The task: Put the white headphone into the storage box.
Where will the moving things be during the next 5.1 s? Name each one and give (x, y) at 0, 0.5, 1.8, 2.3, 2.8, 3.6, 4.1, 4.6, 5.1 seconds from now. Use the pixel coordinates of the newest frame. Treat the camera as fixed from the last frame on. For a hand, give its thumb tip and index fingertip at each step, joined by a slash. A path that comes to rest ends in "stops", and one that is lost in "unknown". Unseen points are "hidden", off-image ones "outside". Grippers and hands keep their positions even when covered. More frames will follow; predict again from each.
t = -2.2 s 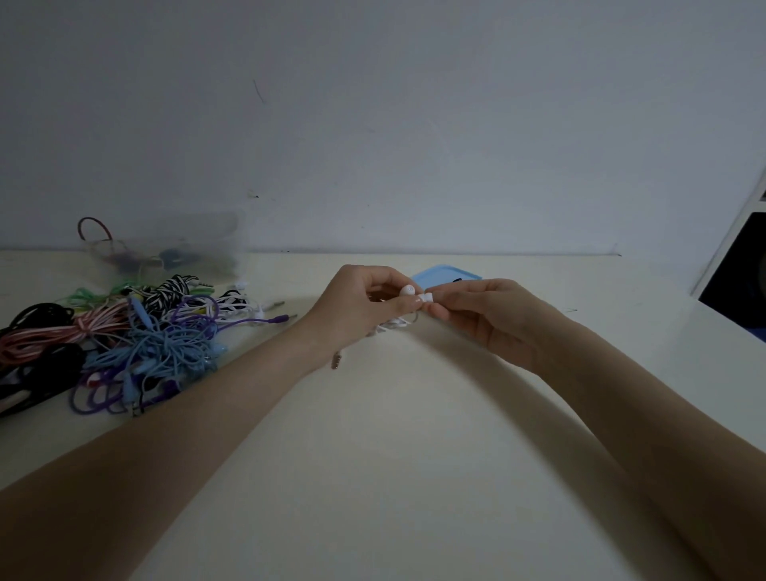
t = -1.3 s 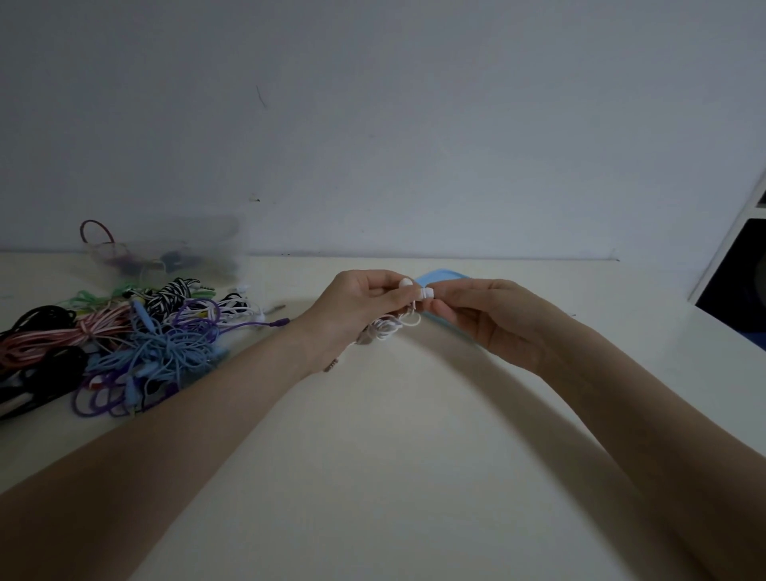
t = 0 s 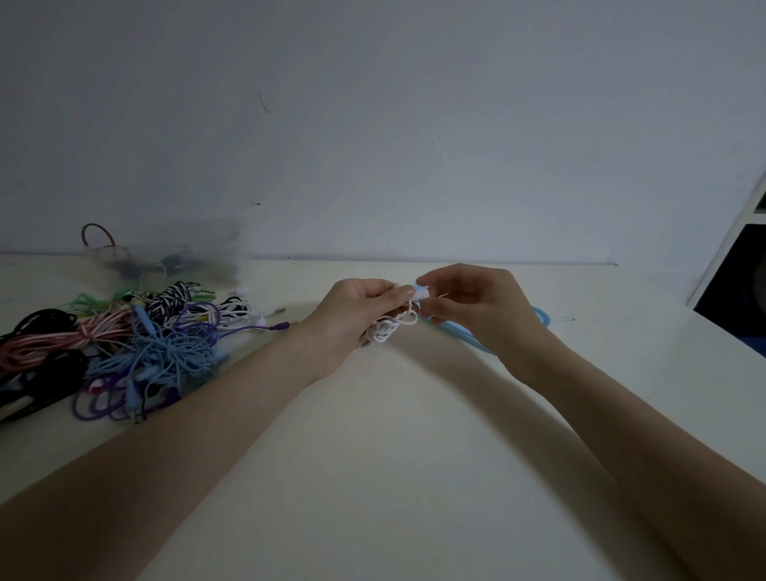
white earphones, tightly bundled: (393, 321) (393, 322) (214, 161) hidden hidden hidden hidden hidden hidden
white earphones, loosely coiled: (237, 310) (237, 310) (237, 310) (237, 310) (239, 321) (315, 229) (353, 231) (367, 314) (394, 337)
left hand: (412, 289)/(417, 304) (415, 289)/(419, 303) (179, 136)/(181, 124) (178, 198)/(189, 190) (241, 331)/(234, 316) (302, 206)/(308, 212) (344, 209)/(351, 220) (362, 292)/(354, 294) (359, 346)/(384, 358)
right hand: (424, 306)/(420, 292) (431, 296)/(427, 288) (208, 143)/(216, 143) (231, 203)/(220, 204) (248, 315)/(252, 315) (377, 240)/(375, 245) (356, 239)/(345, 265) (437, 287)/(423, 284) (487, 288)/(476, 297)

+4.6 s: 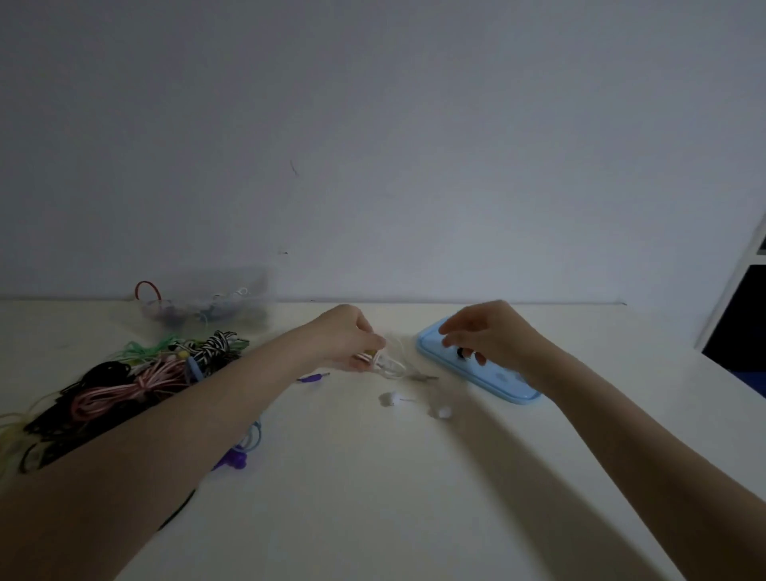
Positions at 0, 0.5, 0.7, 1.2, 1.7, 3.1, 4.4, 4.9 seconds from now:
white earphones, loosely coiled: (389, 363) (415, 387) (425, 384) (374, 351) (365, 355) (408, 383) (402, 379) (400, 379)
left hand: (384, 341)/(377, 344) (383, 395)/(406, 407) (422, 382)/(429, 387) (454, 382)/(446, 383) (444, 386)/(448, 380) (429, 365)/(420, 358) (424, 354)/(422, 349) (424, 356)/(423, 352)
right hand: (453, 337)/(440, 335) (500, 336)/(489, 343) (500, 341)/(501, 344) (507, 338)/(499, 341) (494, 342)/(485, 343) (430, 361)/(423, 355) (436, 353)/(432, 345) (436, 355)/(428, 347)

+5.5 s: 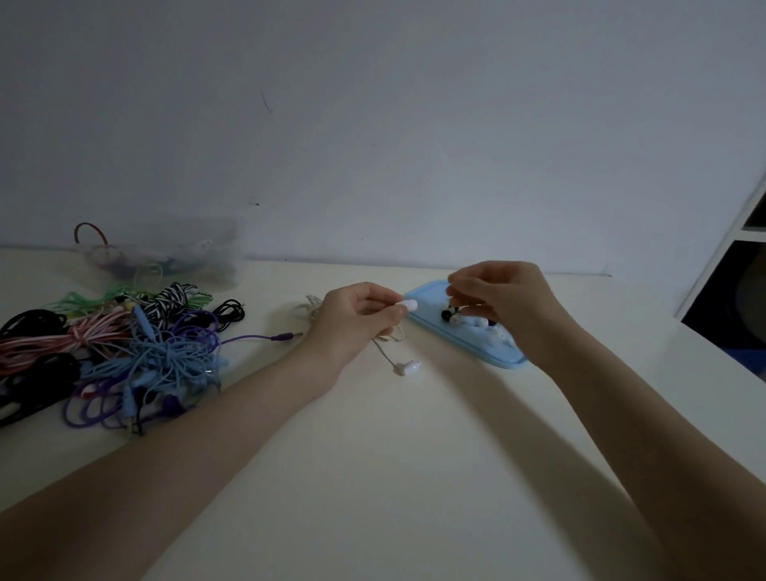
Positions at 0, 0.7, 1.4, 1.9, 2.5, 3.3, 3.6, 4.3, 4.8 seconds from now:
white earphones, loosely coiled: (381, 338) (313, 314) (305, 306) (307, 308) (304, 306) (315, 296) (367, 322) (332, 287) (196, 207)
white ear tip: (412, 305) (404, 326) hidden hidden hidden hidden hidden hidden hidden
white ear tip: hidden hidden (438, 312) (420, 343) (409, 332) (411, 320) hidden hidden hidden
left hand: (411, 306)/(404, 304) (406, 324)/(402, 321) (413, 364)/(405, 354) (415, 360)/(414, 355) (404, 327)/(411, 334) (403, 318)/(413, 324) (376, 300)/(393, 296) (317, 267)/(318, 269) (167, 174)/(170, 178)
right hand: (454, 282)/(451, 282) (452, 300)/(455, 300) (445, 310)/(438, 306) (426, 346)/(414, 342) (413, 334)/(413, 336) (416, 320)/(411, 325) (431, 298)/(421, 316) (351, 299)/(343, 304) (208, 200)/(199, 207)

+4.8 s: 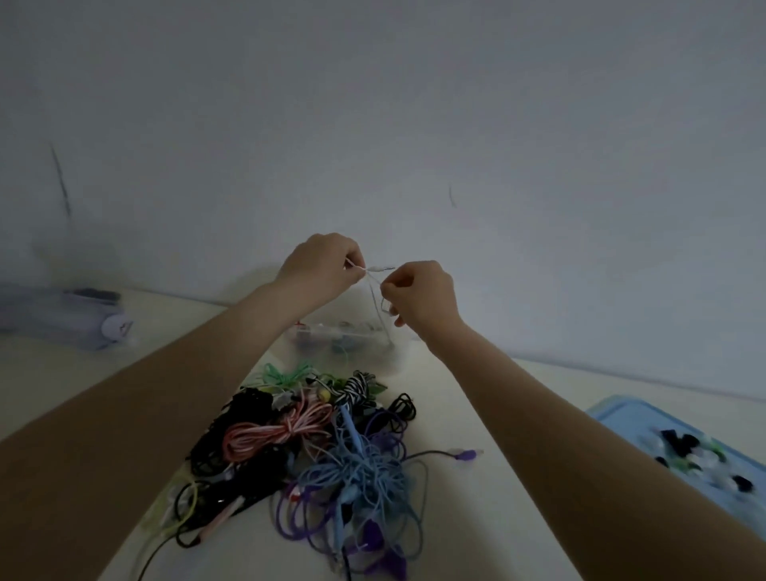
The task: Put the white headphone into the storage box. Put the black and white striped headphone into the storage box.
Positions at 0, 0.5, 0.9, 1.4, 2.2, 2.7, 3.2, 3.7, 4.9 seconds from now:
white earphones, loosely coiled: (378, 294) (358, 326) (346, 320) (339, 323) (327, 329) stops
black and white striped earphones: (356, 388) (356, 388) (356, 388) (355, 385) (569, 397) (579, 478) (571, 469) (573, 473) (576, 477)
left hand: (363, 264)/(362, 266) (358, 305)/(359, 304) (348, 299)/(352, 305) (358, 350)/(367, 348) (547, 391)/(557, 393) (604, 434)/(606, 432) (594, 437)/(601, 426) (577, 430)/(584, 425) (586, 431)/(586, 421)
right hand: (393, 290)/(384, 296) (384, 300)/(371, 302) (352, 311)/(358, 311) (358, 393)/(348, 366) (585, 409)/(585, 407) (688, 423)/(659, 423) (679, 454)/(653, 455) (597, 430)/(589, 432) (593, 439)/(595, 430)

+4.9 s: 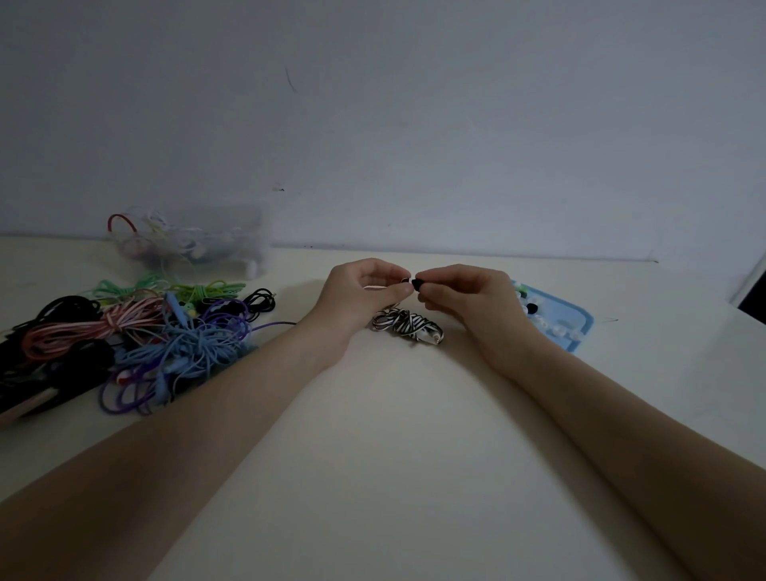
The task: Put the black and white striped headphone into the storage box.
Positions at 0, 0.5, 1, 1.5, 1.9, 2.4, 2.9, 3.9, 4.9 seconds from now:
black ear tip: (418, 284) (424, 280) (423, 283) (424, 286) (425, 284) (422, 285) (425, 285) (430, 286) (425, 304)
black ear tip: hidden hidden hidden hidden hidden hidden hidden (495, 287) (441, 290)
left hand: (414, 286)/(411, 276) (419, 281)/(417, 273) (418, 283)/(415, 279) (421, 291)/(414, 280) (420, 286)/(417, 279) (412, 287)/(420, 280) (418, 286)/(422, 279) (431, 294)/(442, 286) (388, 299)/(396, 290)
right hand: (421, 292)/(417, 281) (427, 292)/(425, 279) (428, 286)/(421, 279) (431, 290)/(419, 284) (432, 287)/(419, 281) (429, 287)/(425, 284) (468, 262)/(457, 265) (502, 275)/(494, 268) (433, 290)/(438, 284)

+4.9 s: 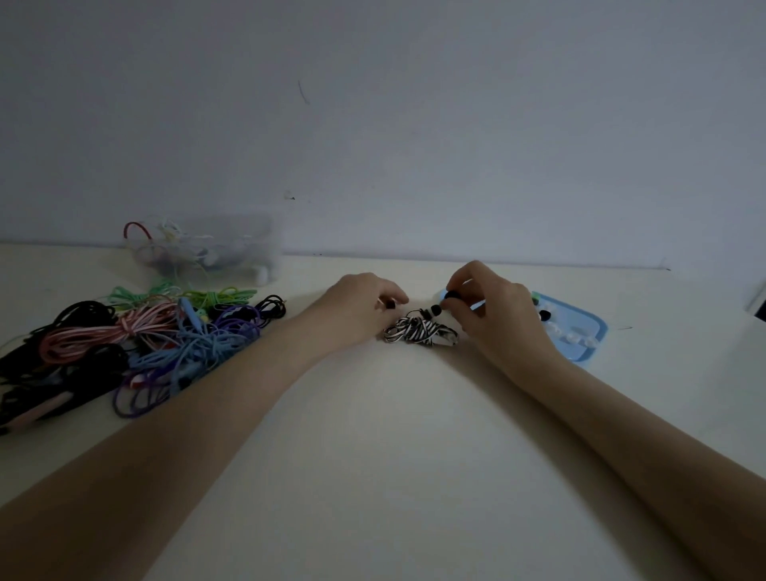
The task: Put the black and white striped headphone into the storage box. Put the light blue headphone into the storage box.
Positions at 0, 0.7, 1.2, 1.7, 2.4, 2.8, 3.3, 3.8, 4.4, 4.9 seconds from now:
black and white striped earphones: (420, 329) (425, 334) (426, 336) (425, 336) (426, 343) (417, 340) (342, 266) (216, 233) stops
light blue earphones: (201, 337) (201, 337) (201, 337) (201, 337) (201, 337) (201, 337) (201, 337) (201, 337) (197, 337) (346, 243)
black ear tip: (452, 296) (436, 285) (436, 285) (434, 286) (432, 283) (423, 298) (336, 235) hidden hidden hidden
left hand: (399, 306)/(406, 297) (428, 297)/(424, 284) (432, 297)/(424, 281) (430, 295)/(424, 281) (427, 289)/(425, 277) (431, 309)/(431, 296) (343, 242)/(348, 236) (203, 207)/(208, 182) (269, 254)/(285, 261) (336, 258)/(339, 254)
right hand: (444, 297)/(448, 290) (437, 293)/(438, 282) (440, 285)/(434, 280) (440, 287)/(431, 281) (449, 274)/(439, 273) (415, 337)/(430, 346) (340, 278)/(344, 266) (224, 214)/(236, 207) (211, 343)/(250, 341) (369, 235)/(371, 241)

